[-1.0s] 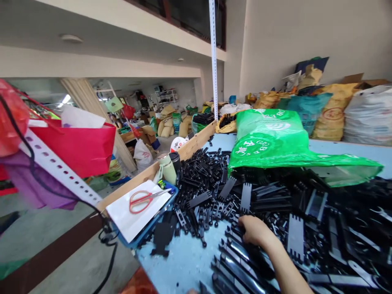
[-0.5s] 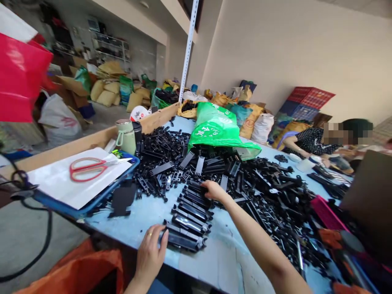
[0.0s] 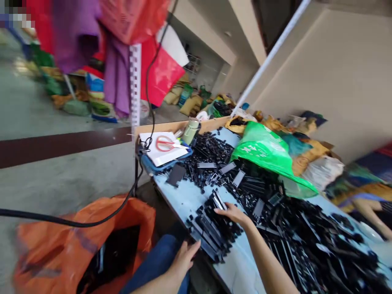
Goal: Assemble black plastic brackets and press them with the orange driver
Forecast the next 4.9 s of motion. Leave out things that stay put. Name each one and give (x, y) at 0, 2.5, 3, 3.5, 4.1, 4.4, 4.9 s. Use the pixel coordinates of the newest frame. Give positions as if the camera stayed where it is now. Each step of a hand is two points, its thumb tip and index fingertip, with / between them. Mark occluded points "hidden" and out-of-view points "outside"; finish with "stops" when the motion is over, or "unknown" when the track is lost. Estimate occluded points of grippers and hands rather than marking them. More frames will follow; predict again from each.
short black forked link: hidden (210, 188) (196, 204) (233, 224) (247, 233) (254, 236) hidden
black slotted bracket plate: hidden hidden hidden (250, 240) (257, 256) (264, 253) (262, 238)
left hand: (193, 239)/(191, 238) (214, 189)/(210, 194) (204, 197)/(201, 201) (238, 228)/(240, 218) (251, 235)/(254, 227) (252, 238)/(257, 230) (251, 234)/(258, 222)
right hand: (213, 210)/(217, 207) (252, 181)/(241, 187) (206, 165)/(206, 159) (248, 228)/(240, 214) (264, 242)/(254, 225) (261, 242)/(255, 224) (257, 243)/(260, 223)

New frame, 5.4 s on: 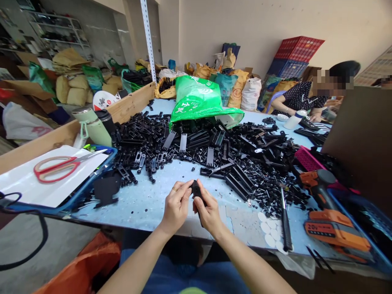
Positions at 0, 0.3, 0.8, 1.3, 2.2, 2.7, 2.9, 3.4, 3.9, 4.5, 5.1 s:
short black forked link: hidden hidden (191, 207) (163, 202) outside hidden hidden hidden hidden hidden hidden
black slotted bracket plate: (197, 194) (199, 199) (212, 204) (229, 203) (236, 213) (231, 213) (229, 202) (206, 203) (207, 191) (205, 192) (190, 191)
left hand: (189, 192)/(195, 182) (189, 189)/(193, 181) (188, 210)/(184, 220) (166, 206)/(159, 215) (200, 214)/(199, 203) (155, 164)/(147, 165) (152, 163)/(146, 163) (192, 196)/(195, 184) (194, 197)/(198, 184) (191, 195)/(197, 182) (182, 195)/(182, 182)
right hand: (197, 200)/(198, 182) (198, 197)/(199, 180) (209, 217)/(202, 197) (223, 212)/(219, 193) outside (236, 211)/(238, 198) (228, 204)/(228, 195) (205, 193)/(199, 185) (207, 196)/(202, 181) (203, 199)/(200, 179) (191, 198)/(189, 182)

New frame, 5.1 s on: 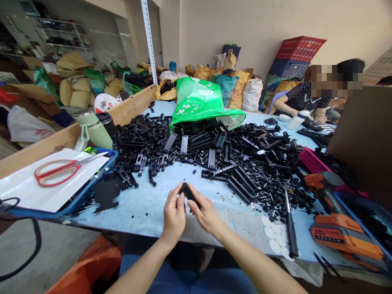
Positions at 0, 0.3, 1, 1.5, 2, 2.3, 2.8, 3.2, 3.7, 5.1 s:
black slotted bracket plate: (190, 195) (195, 212) (192, 214) (190, 216) (201, 210) (201, 210) (201, 210) (201, 210) (207, 212) (195, 190)
long black forked arm: hidden hidden (215, 224) (211, 225) (223, 220) (230, 219) (230, 219) (230, 219) (220, 219) hidden
black slotted bracket plate: hidden (215, 176) (215, 176) (215, 176) (215, 176) (215, 176) (215, 176) (215, 176) (215, 176) (205, 174)
left hand: (183, 200)/(183, 186) (189, 213)/(202, 205) (199, 217)/(204, 208) (205, 232)/(202, 211) (209, 188)/(208, 182) (196, 173)/(197, 174) (188, 200)/(184, 205) (189, 203)/(185, 201) (206, 221)/(207, 207) (203, 193)/(194, 187)
right hand: (192, 203)/(190, 186) (225, 167)/(230, 165) (216, 230)/(219, 226) (214, 226)/(213, 223) (225, 222)/(225, 215) (231, 172)/(230, 169) (230, 169)/(227, 166) (226, 177)/(223, 174) (217, 212)/(215, 214) (207, 176)/(208, 176)

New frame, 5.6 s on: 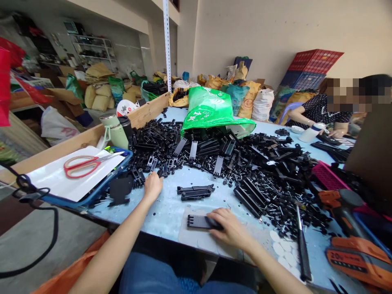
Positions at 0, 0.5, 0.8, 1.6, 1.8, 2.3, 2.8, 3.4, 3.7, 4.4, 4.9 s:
black slotted bracket plate: (204, 222) (201, 204) (202, 193) (209, 215) (211, 215) (194, 218) (194, 221) (195, 222) (212, 220) stops
short black forked link: hidden (185, 194) (192, 196) (194, 220) hidden hidden hidden hidden (202, 233) stops
long black forked arm: hidden hidden hidden hidden hidden (258, 202) (224, 235) (227, 234) (239, 234) (244, 229) (244, 229)
left hand: (162, 176)/(159, 175) (188, 195)/(188, 186) (193, 198)/(196, 189) (200, 218)/(202, 203) (206, 218)/(217, 214) (210, 224)/(215, 215) (213, 237)/(211, 218) (218, 241)/(215, 221) (229, 185)/(231, 187) (192, 212)/(193, 215) (187, 213)/(193, 219)
right hand: (208, 231)/(205, 219) (201, 191)/(197, 183) (204, 200)/(200, 185) (236, 183)/(236, 177) (271, 171)/(275, 166) (254, 209)/(249, 206) (226, 241)/(229, 236) (230, 239)/(232, 233) (249, 229)/(247, 222) (257, 183)/(256, 182) (231, 218)/(229, 220)

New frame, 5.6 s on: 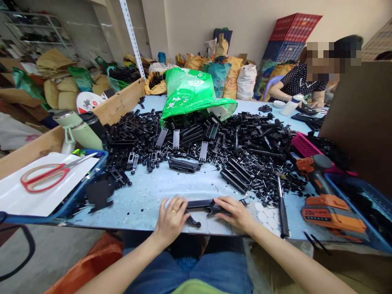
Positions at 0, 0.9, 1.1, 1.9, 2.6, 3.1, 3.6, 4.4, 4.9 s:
black slotted bracket plate: (199, 204) (205, 245) (204, 259) (180, 175) stops
long black forked arm: (222, 209) (229, 248) (228, 266) hidden hidden hidden hidden hidden hidden
black slotted bracket plate: (233, 182) (233, 182) (233, 182) (210, 183) (201, 201) (194, 193) (198, 209) stops
short black forked link: hidden hidden hidden hidden (179, 194) hidden hidden (188, 227) (188, 227)
long black forked arm: hidden hidden hidden hidden (232, 140) (232, 140) (238, 143) (216, 197) (219, 217)
left hand: (187, 212)/(192, 201) (195, 221)/(194, 231) (179, 247)/(202, 240) (149, 166)/(144, 166) (185, 192)/(188, 180) (188, 191)/(191, 178) (193, 208)/(206, 202) (195, 186)/(195, 185) (204, 203)/(203, 190)
right hand: (218, 213)/(213, 199) (230, 234)/(228, 231) (209, 225)/(193, 206) (218, 189)/(212, 178) (198, 185)/(192, 176) (195, 196)/(195, 179) (240, 146)/(239, 142) (216, 196)/(204, 194) (219, 222)/(216, 214)

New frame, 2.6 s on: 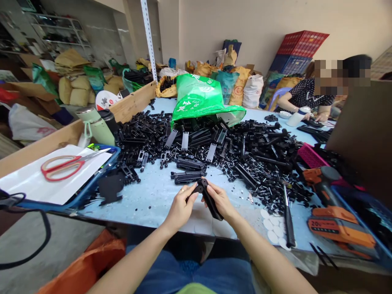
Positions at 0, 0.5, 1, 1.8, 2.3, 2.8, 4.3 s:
black slotted bracket plate: (211, 203) (207, 194) (206, 211) (207, 209) (207, 209) (194, 212) (212, 206)
short black forked link: (192, 193) hidden hidden (198, 227) stops
long black forked arm: (243, 145) (243, 145) (248, 149) (232, 198) (231, 218) (225, 221) (243, 217)
left hand: (196, 193)/(198, 181) (201, 191)/(203, 179) (201, 209)/(213, 205) (206, 187)/(205, 186) (214, 204)/(212, 192) (215, 229)/(213, 210) (195, 196)/(194, 194)
right hand: (208, 187)/(202, 178) (206, 197)/(206, 180) (248, 153)/(247, 149) (227, 199)/(214, 196) (228, 225)/(224, 218) (223, 225)/(226, 220) (251, 170)/(247, 168)

